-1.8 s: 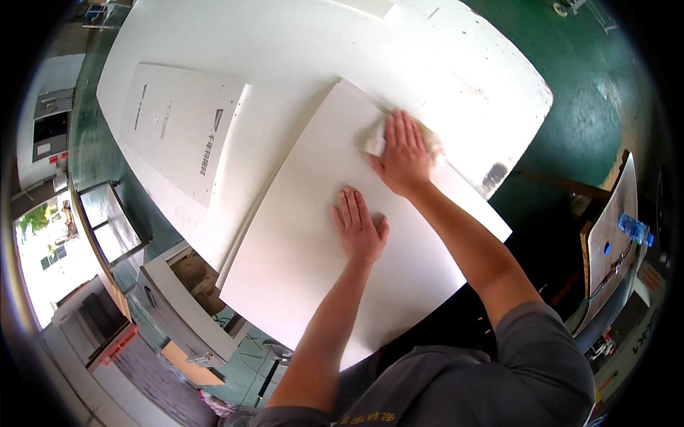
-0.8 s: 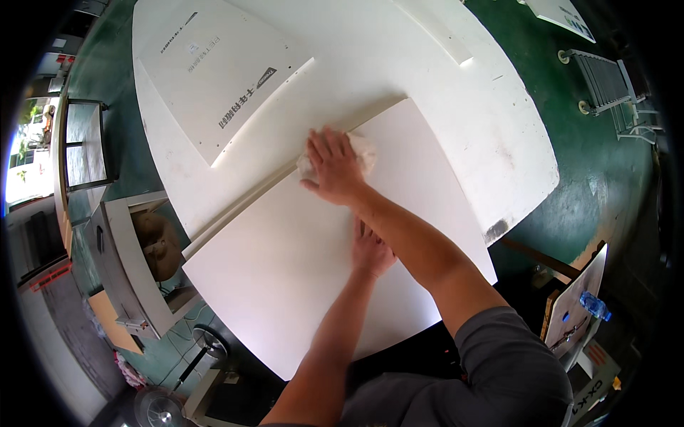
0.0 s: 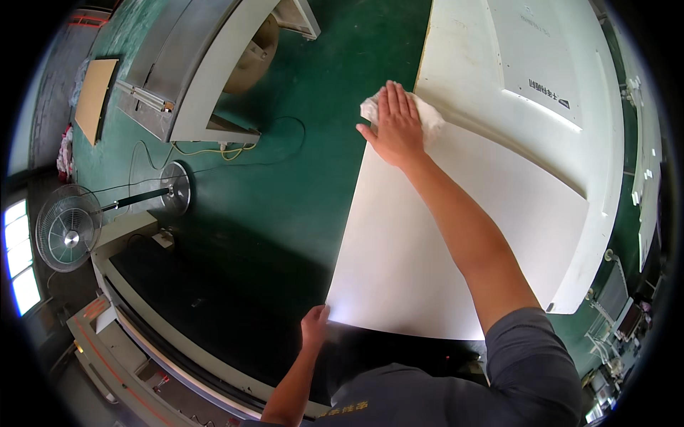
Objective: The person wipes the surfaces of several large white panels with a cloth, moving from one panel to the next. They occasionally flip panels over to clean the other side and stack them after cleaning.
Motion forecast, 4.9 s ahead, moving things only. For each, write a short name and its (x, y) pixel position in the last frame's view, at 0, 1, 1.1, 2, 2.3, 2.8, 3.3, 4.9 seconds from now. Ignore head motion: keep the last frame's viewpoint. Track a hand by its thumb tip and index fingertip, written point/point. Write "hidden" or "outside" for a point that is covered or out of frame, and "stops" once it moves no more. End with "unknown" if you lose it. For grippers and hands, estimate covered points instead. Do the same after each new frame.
white wiping cloth: (403, 117) (372, 204) (347, 292) (511, 314) (504, 304) (557, 186) (557, 124) (509, 344)
large plain white panel: (454, 235) (441, 246) (445, 254) (466, 219) (469, 219) (502, 165) stops
white panel with printed logos on one side: (534, 48) (534, 48) (534, 48) (534, 48) (534, 48) (534, 48) (535, 38) (488, 273)
left hand: (328, 310)/(325, 307) (305, 297)/(338, 299) (302, 298)/(335, 296) (304, 261)/(319, 257) (318, 243)/(295, 236) (489, 99)/(469, 73) (481, 109)/(482, 100) (430, 340)/(425, 336)
right hand: (364, 121)/(386, 86) (339, 223)/(348, 189) (329, 308)/(326, 279) (487, 315)/(520, 305) (481, 317)/(509, 294) (551, 172)/(556, 167) (561, 122)/(561, 118) (516, 339)/(511, 332)

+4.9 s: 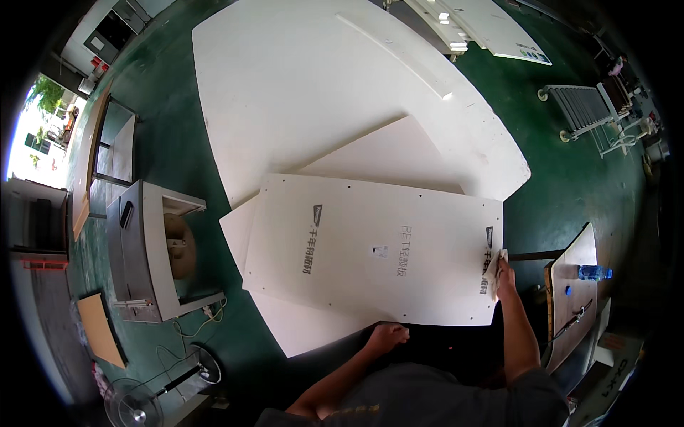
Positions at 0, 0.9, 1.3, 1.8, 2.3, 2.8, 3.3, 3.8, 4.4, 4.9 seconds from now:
white wiping cloth: (498, 267) (427, 156) (436, 149) (453, 185) (469, 251) (451, 172) (284, 240) (301, 306) (405, 308) (449, 276)
white panel with printed logos on one side: (376, 252) (375, 246) (374, 247) (383, 241) (379, 241) (373, 242) (348, 268) (341, 269) (349, 276) (379, 246)
left hand: (402, 331)/(400, 331) (334, 293)/(316, 275) (332, 293)/(312, 276) (325, 294)/(301, 279) unknown
right hand: (499, 257)/(489, 257) (388, 173)/(402, 152) (415, 150)/(432, 130) (431, 186)/(452, 168) (444, 259)/(463, 235) (432, 175)/(449, 155) (271, 263)/(267, 235) (307, 335)/(284, 318) (401, 330)/(390, 305) (437, 300)/(437, 267)

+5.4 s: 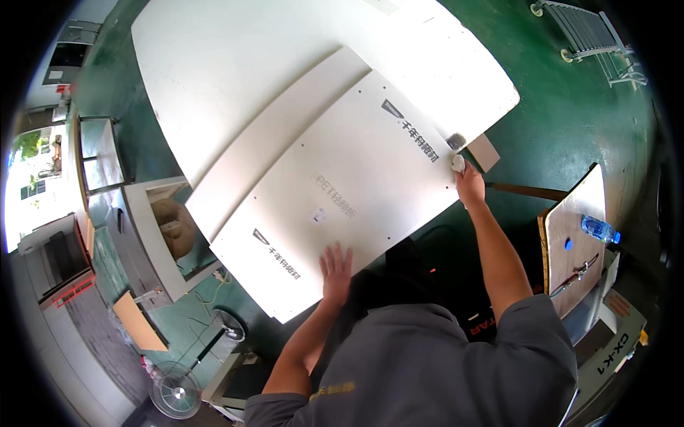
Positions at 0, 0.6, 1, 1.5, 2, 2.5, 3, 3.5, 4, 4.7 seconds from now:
white wiping cloth: (458, 163) (469, 245) (516, 286) (610, 226) (642, 251) (607, 221) (582, 212) (406, 220) (449, 157) (466, 189)
white panel with printed logos on one side: (331, 197) (292, 146) (334, 192) (342, 187) (350, 191) (351, 192) (348, 193) (353, 198) (360, 193) (366, 177)
blue plastic bottle: (600, 230) (600, 230) (600, 230) (594, 229) (625, 241) (588, 224) (601, 229) stops
left hand: (344, 273)/(348, 250) (191, 155)/(184, 170) (263, 161)/(253, 160) (299, 201)/(285, 183) (318, 219)/(306, 205) (321, 230)/(311, 216) (316, 219)/(304, 203) (314, 172)/(300, 151) (314, 178)/(298, 156) (317, 182)/(300, 161)
right hand: (456, 169)/(460, 162) (502, 234)/(473, 218) (535, 281)/(525, 265) (607, 232)/(615, 225) (638, 242)/(637, 244) (605, 221)/(606, 228) (578, 213)/(579, 205) (374, 232)/(391, 202) (421, 152)/(449, 135) (439, 189)/(467, 167)

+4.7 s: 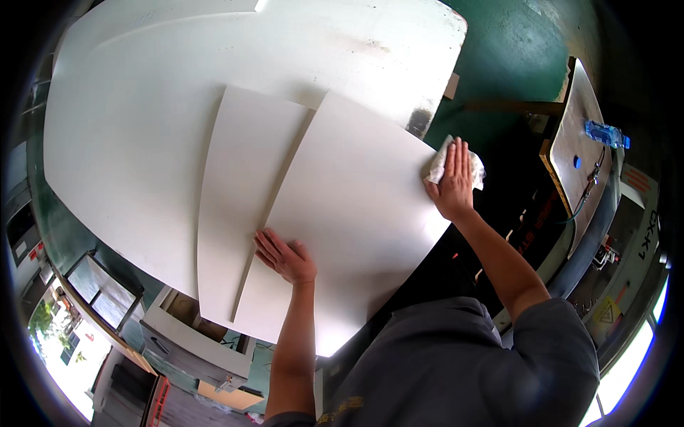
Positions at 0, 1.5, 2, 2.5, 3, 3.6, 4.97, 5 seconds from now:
white wiping cloth: (455, 167) (439, 155) (454, 194) (419, 240) (344, 99) (236, 288) (256, 309) (260, 310)
white panel with printed logos on one side: (342, 219) (344, 222) (345, 222) (342, 222) (329, 247) (326, 257) (306, 294) (308, 295)
left hand: (296, 240)/(267, 229) (287, 243)/(258, 230) (282, 241)/(253, 229) (287, 240)/(256, 230) (299, 235)/(264, 226) (338, 342)/(338, 337) (333, 343)/(335, 325) (333, 343)/(334, 325)
right hand: (425, 178)/(446, 140) (385, 184)/(400, 144) (416, 201)/(441, 169) (385, 268)/(384, 235) (306, 124)/(305, 81) (244, 307)/(221, 295) (308, 329)/(283, 324) (301, 326)/(276, 322)

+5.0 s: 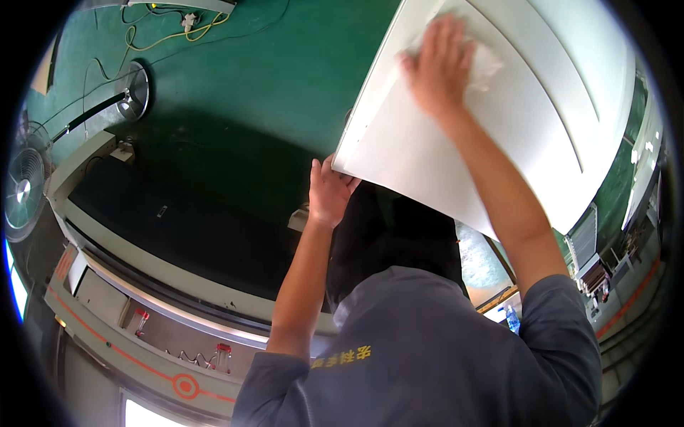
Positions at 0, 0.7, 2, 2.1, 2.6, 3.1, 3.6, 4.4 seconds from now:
white wiping cloth: (462, 58) (394, 155) (394, 141) (373, 132) (512, 235) (486, 241) (520, 220) (436, 237)
large plain white panel: (545, 69) (545, 69) (545, 69) (545, 69) (545, 69) (545, 69) (522, 49) (547, 72)
white panel with printed logos on one side: (470, 133) (476, 134) (467, 117) (486, 125) (454, 132) (478, 134) (477, 112) (466, 74)
left hand: (314, 158)/(343, 150) (305, 158)/(340, 145) (371, 178)/(400, 160) (361, 180)/(378, 155) (349, 153)/(342, 145) (318, 132)/(283, 113) (313, 137)/(280, 132) outside
right hand: (372, 102)/(390, 60) (366, 189)/(353, 161) (353, 178)/(349, 138) (330, 174)/(330, 129) (493, 223)/(517, 215) (509, 229)/(500, 229) (531, 206)/(523, 210) (462, 222)/(442, 215)

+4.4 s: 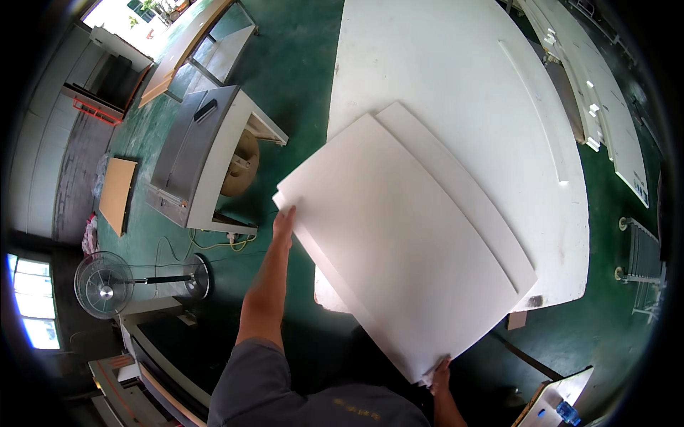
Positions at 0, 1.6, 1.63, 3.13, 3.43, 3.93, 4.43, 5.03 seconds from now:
white wiping cloth: (430, 377) (424, 283) (430, 277) (516, 195) (558, 187) (503, 284) (399, 343) (424, 297)
large plain white panel: (460, 187) (463, 154) (470, 147) (457, 134) stops
white panel with printed logos on one side: (395, 240) (386, 151) (390, 144) (386, 116) stops
narrow white board strip: (540, 107) (540, 107) (540, 107) (540, 107) (541, 110) (538, 175) (480, 269) (442, 285)
left hand: (299, 206)/(296, 210) (321, 226)/(312, 223) (324, 217)/(316, 217) (362, 189)/(339, 170) unknown
right hand: (450, 356)/(435, 357) (437, 260)/(431, 260) (443, 252)/(437, 252) (509, 197)/(521, 190) (551, 189)/(562, 187) (496, 287)/(508, 286) (387, 353)/(386, 332) (387, 315)/(393, 286)

